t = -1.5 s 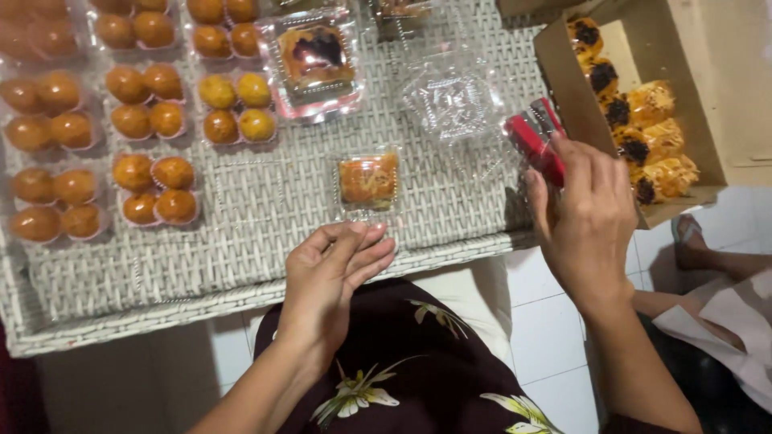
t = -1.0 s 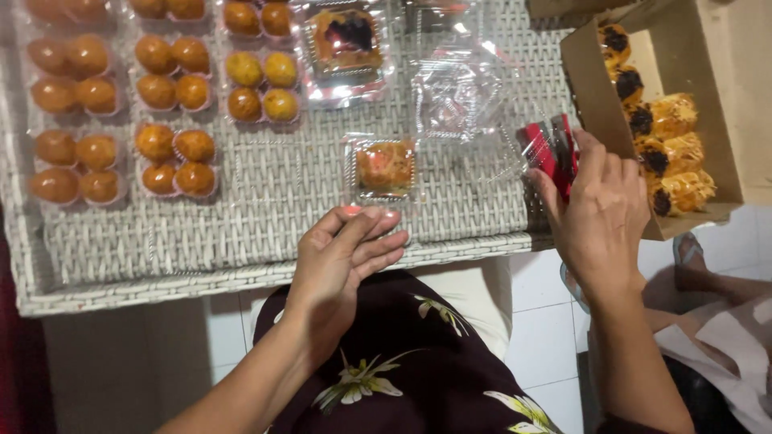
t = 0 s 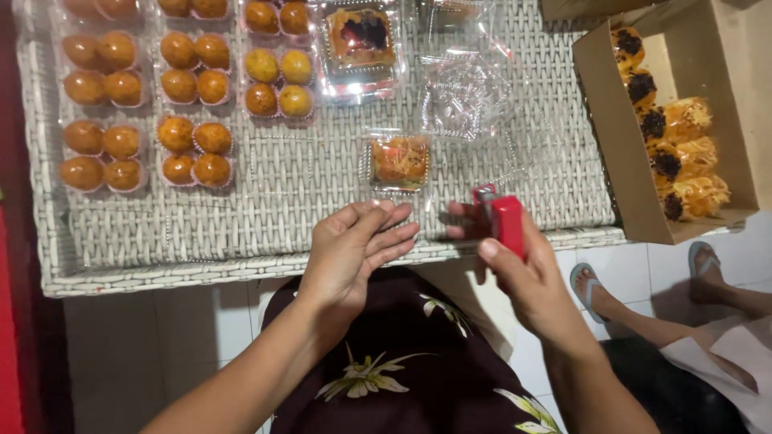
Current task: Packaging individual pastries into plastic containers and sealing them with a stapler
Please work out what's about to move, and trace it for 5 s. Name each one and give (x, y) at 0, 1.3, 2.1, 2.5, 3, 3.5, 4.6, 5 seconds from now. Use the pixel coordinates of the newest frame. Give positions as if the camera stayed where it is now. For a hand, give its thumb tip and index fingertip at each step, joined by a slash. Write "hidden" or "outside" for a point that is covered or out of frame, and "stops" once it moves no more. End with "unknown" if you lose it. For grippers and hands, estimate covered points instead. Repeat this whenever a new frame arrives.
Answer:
red stapler: (502, 224) (429, 244) (425, 243) (427, 248) (463, 245) (447, 240) (429, 226) (441, 231)
clear plastic container with cheese-topped pastry: (398, 162) (405, 164) (393, 161) (396, 166) (375, 159) (373, 158) (385, 162) (384, 160)
left hand: (387, 206)/(391, 211) (411, 209)/(408, 211) (417, 193)/(413, 216) (427, 205)/(428, 222) (384, 229)/(391, 228) (377, 195)/(380, 208) (395, 201)/(389, 212) (397, 206)/(400, 225)
right hand: (482, 244)/(471, 198) (437, 224)/(409, 235) (429, 226)/(409, 234) (431, 227)/(410, 237) (472, 230)/(438, 226) (455, 220)/(428, 236) (424, 206)/(408, 218) (450, 203)/(416, 230)

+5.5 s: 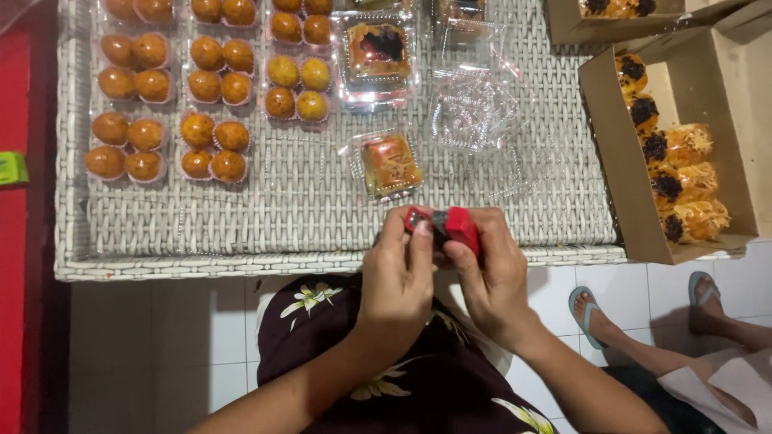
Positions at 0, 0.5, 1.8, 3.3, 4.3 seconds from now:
red stapler: (446, 227) (477, 251) (493, 233) (479, 239) (479, 239)
small green staple box: (12, 169) (12, 169) (12, 169) (29, 162) (322, 232)
left hand: (424, 228)/(434, 213) (413, 227)/(428, 213) (406, 246)/(383, 203) outside (309, 234)/(310, 207)
right hand: (452, 246)/(455, 228) (511, 281)/(500, 247) (550, 237)/(573, 220) (518, 221)/(556, 207) (373, 275)/(365, 259)

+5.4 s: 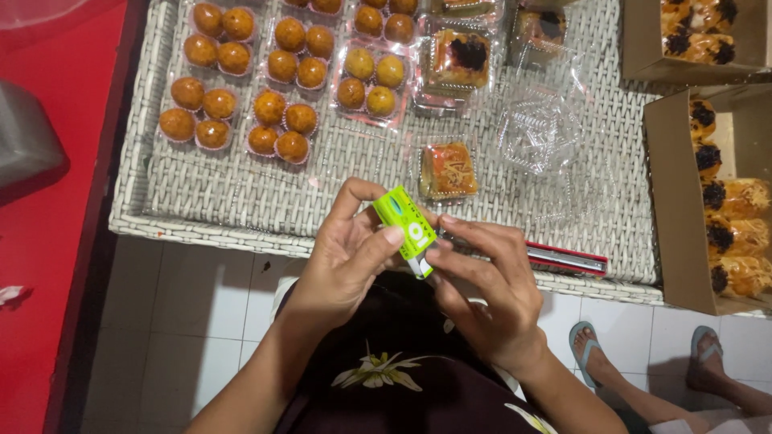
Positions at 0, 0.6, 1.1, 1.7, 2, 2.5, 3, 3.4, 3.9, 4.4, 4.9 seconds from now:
small green staple box: (405, 223) (408, 218) (415, 217) (410, 209) (405, 206) (406, 205) (396, 194) (393, 196) (397, 197) (393, 197) (365, 194)
left hand: (399, 232)/(391, 209) (403, 232)/(407, 178) (411, 233)/(420, 174) (401, 221)/(409, 170) (394, 219)/(402, 168) (403, 223)/(401, 166) (384, 212)/(386, 160) (387, 217)/(379, 163) (388, 215)/(385, 163) (385, 215)/(380, 163) (361, 211)/(355, 159)
right hand: (434, 264)/(435, 254) (433, 259)/(440, 249) (433, 256)/(435, 252) (418, 262)/(438, 249) (419, 265)/(445, 263) (411, 258)/(447, 238) (436, 242)/(446, 218) (432, 239)/(441, 217) (432, 239)/(448, 226) (428, 243)/(442, 246) (519, 233)/(547, 235)

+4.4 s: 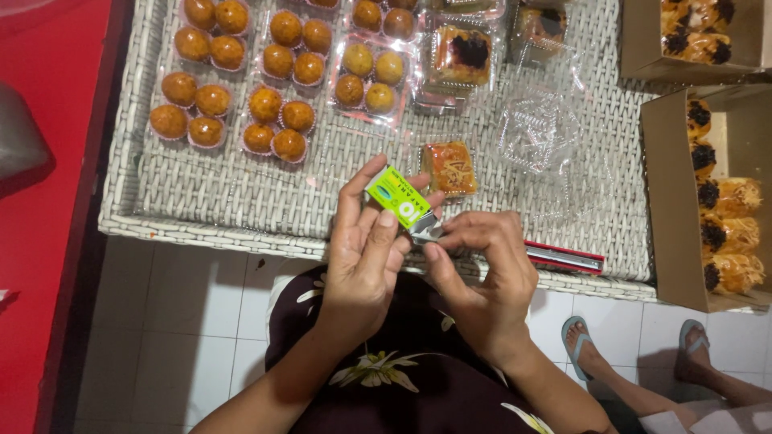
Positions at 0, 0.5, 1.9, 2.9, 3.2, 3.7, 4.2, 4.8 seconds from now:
red stapler: (531, 251) (531, 251) (531, 244) (527, 240) (521, 239) (527, 237) (468, 246) (474, 258)
small green staple box: (399, 198) (372, 195) (409, 239) (412, 241) (411, 241) (412, 240) (417, 240) (246, 243)
left hand: (388, 215)/(382, 161) (364, 210)/(356, 156) (441, 236)/(436, 234) (440, 239)/(438, 237) (440, 239)/(438, 238) (443, 238)/(435, 243) (446, 237)/(440, 241) (275, 231)/(244, 222)
right hand: (432, 243)/(446, 246) (522, 232)/(550, 234) (494, 253)/(497, 249) (497, 261)/(493, 255) (538, 247)/(535, 242) (608, 249)/(627, 235) (453, 253)/(467, 237) (480, 260)/(471, 233)

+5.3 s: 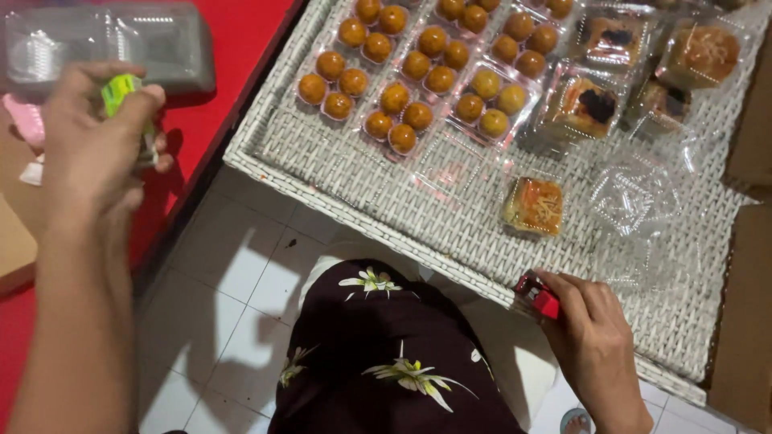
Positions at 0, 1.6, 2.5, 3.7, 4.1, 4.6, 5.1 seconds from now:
red stapler: (540, 297) (605, 325) (602, 312) (571, 314) (582, 306) (591, 289) (577, 303)
clear plastic container with cheese-topped pastry: (533, 206) (533, 206) (533, 206) (542, 200) (541, 205) (540, 212) (525, 233)
left hand: (157, 88)/(134, 73) (402, 230)/(402, 218) (517, 246)/(514, 235) (514, 223)/(512, 232) (496, 218)/(485, 230) (498, 237)/(499, 244) (479, 232)/(474, 233)
right hand: (534, 307)/(539, 273) (579, 336)/(600, 314) (578, 303)/(566, 272) (595, 301)/(549, 279) (606, 296)/(557, 271) (622, 276)/(571, 243) (605, 288)/(547, 297)

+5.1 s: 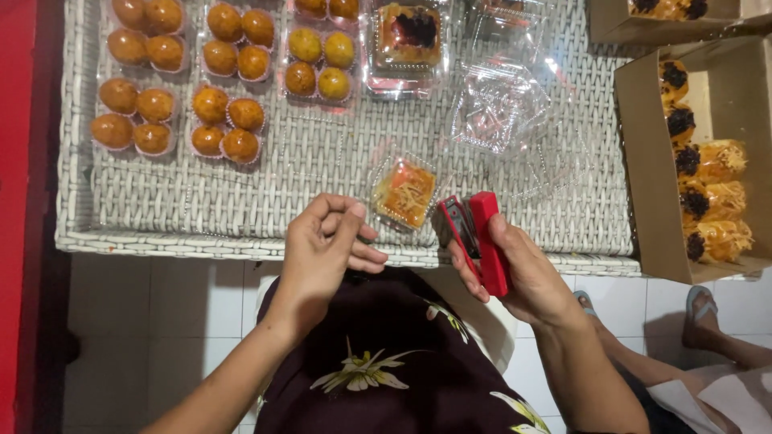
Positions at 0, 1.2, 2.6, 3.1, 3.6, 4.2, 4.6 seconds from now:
red stapler: (479, 241) (475, 274) (433, 240) (473, 255) (458, 244) (459, 244) (466, 247)
clear plastic container with cheese-topped pastry: (403, 192) (407, 194) (416, 174) (424, 168) (436, 166) (442, 170) (441, 173)
left hand: (356, 210)/(360, 210) (396, 224)/(397, 236) (403, 205)/(400, 216) (412, 202)/(412, 210) (424, 202)/(426, 211) (435, 206)/(436, 219) (439, 214)/(440, 237)
right hand: (497, 216)/(453, 246) (490, 250)/(455, 278) (426, 256)/(418, 183) (487, 244)/(445, 231) (470, 224)/(436, 226) (467, 220)/(441, 227) (472, 224)/(449, 228)

